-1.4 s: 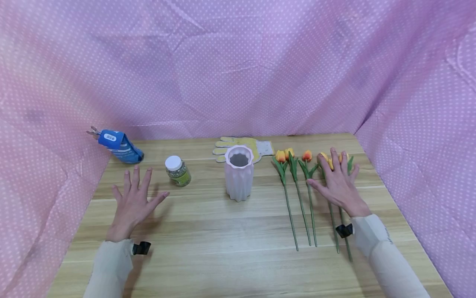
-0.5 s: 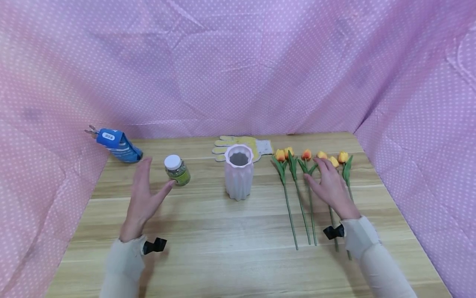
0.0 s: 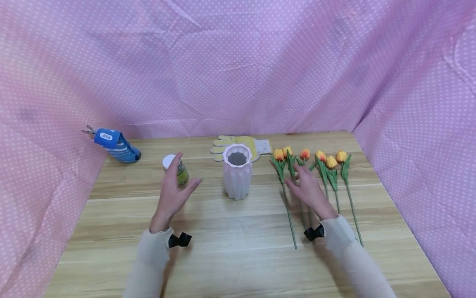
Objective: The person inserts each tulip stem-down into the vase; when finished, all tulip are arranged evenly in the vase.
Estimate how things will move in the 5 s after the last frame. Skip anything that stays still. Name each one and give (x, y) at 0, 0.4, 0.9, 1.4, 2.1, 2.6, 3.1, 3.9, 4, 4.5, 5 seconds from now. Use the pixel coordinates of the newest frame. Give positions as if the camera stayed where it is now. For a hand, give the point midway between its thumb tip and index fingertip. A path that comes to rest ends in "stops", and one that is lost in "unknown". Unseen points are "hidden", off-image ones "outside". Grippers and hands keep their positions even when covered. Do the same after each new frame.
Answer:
yellow-orange tulip: (284, 188) (284, 188) (284, 188) (284, 188) (282, 188) (281, 187) (285, 183) (296, 180) (297, 180) (306, 178) (314, 175)
left hand: (187, 166) (208, 165) (226, 167) (232, 168) stops
right hand: (288, 173) (283, 178) (282, 188) (282, 191) (280, 189) (280, 187) (283, 185) (295, 181) (297, 180) (306, 177) (318, 172)

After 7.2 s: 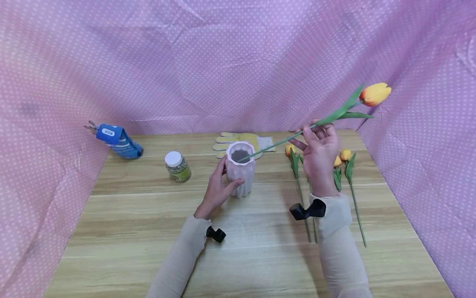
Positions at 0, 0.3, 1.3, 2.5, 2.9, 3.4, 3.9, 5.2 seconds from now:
yellow-orange tulip: (311, 127) (302, 125) (260, 129) (239, 150) stops
right hand: (308, 123) (296, 121) (253, 128) (238, 139) (261, 130) (292, 133) (303, 147) (298, 175)

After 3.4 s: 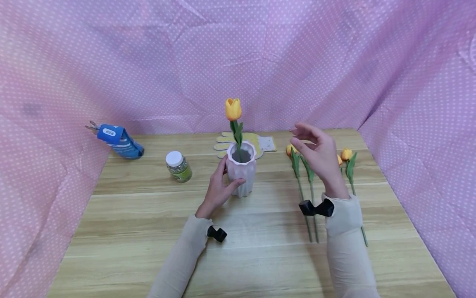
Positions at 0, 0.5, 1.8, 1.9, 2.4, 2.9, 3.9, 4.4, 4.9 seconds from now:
yellow-orange tulip: (299, 183) (299, 183) (299, 183) (299, 183) (299, 184) (298, 185) (298, 181) (302, 177) (306, 176)
right hand: (293, 132) (304, 147) (299, 175) (298, 177) (297, 185) (296, 184) (297, 179) (299, 178) (304, 176)

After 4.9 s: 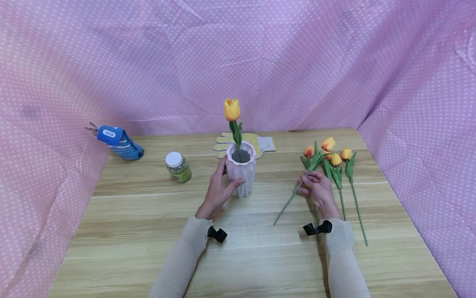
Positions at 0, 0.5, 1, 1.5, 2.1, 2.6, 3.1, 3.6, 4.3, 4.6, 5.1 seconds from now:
yellow-orange tulip: (305, 175) (308, 176) (311, 176) (315, 173) (322, 165) (329, 156) (331, 144) (325, 135) (309, 135) (294, 137) (274, 141)
right hand: (303, 176) (308, 175) (312, 173) (318, 170) (326, 161) (332, 152) (334, 140) (323, 131) (300, 133) (286, 135) (268, 141)

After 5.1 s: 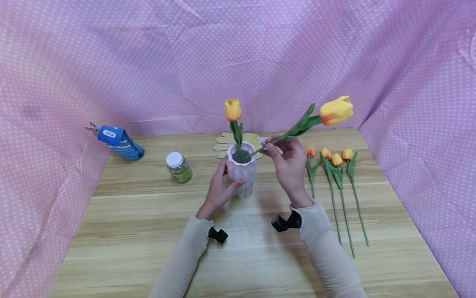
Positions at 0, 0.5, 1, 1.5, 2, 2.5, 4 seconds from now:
yellow-orange tulip: (275, 142) (262, 148) (251, 157) stops
right hand: (269, 142) (261, 145) (264, 148) (281, 145) (309, 144) (321, 156) (312, 184)

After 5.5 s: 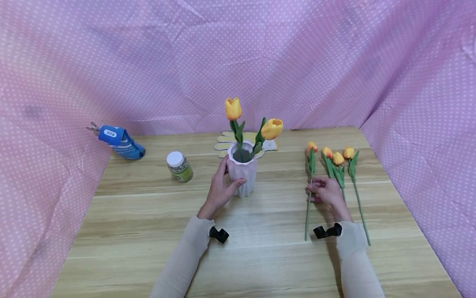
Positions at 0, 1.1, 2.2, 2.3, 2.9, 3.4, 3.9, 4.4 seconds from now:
yellow-orange tulip: (311, 182) (311, 179) (312, 177) (314, 176) (321, 171) (326, 165) (329, 158) (331, 149)
right hand: (310, 183) (309, 180) (311, 175) (312, 175) (319, 170) (325, 162) (329, 155) (328, 145)

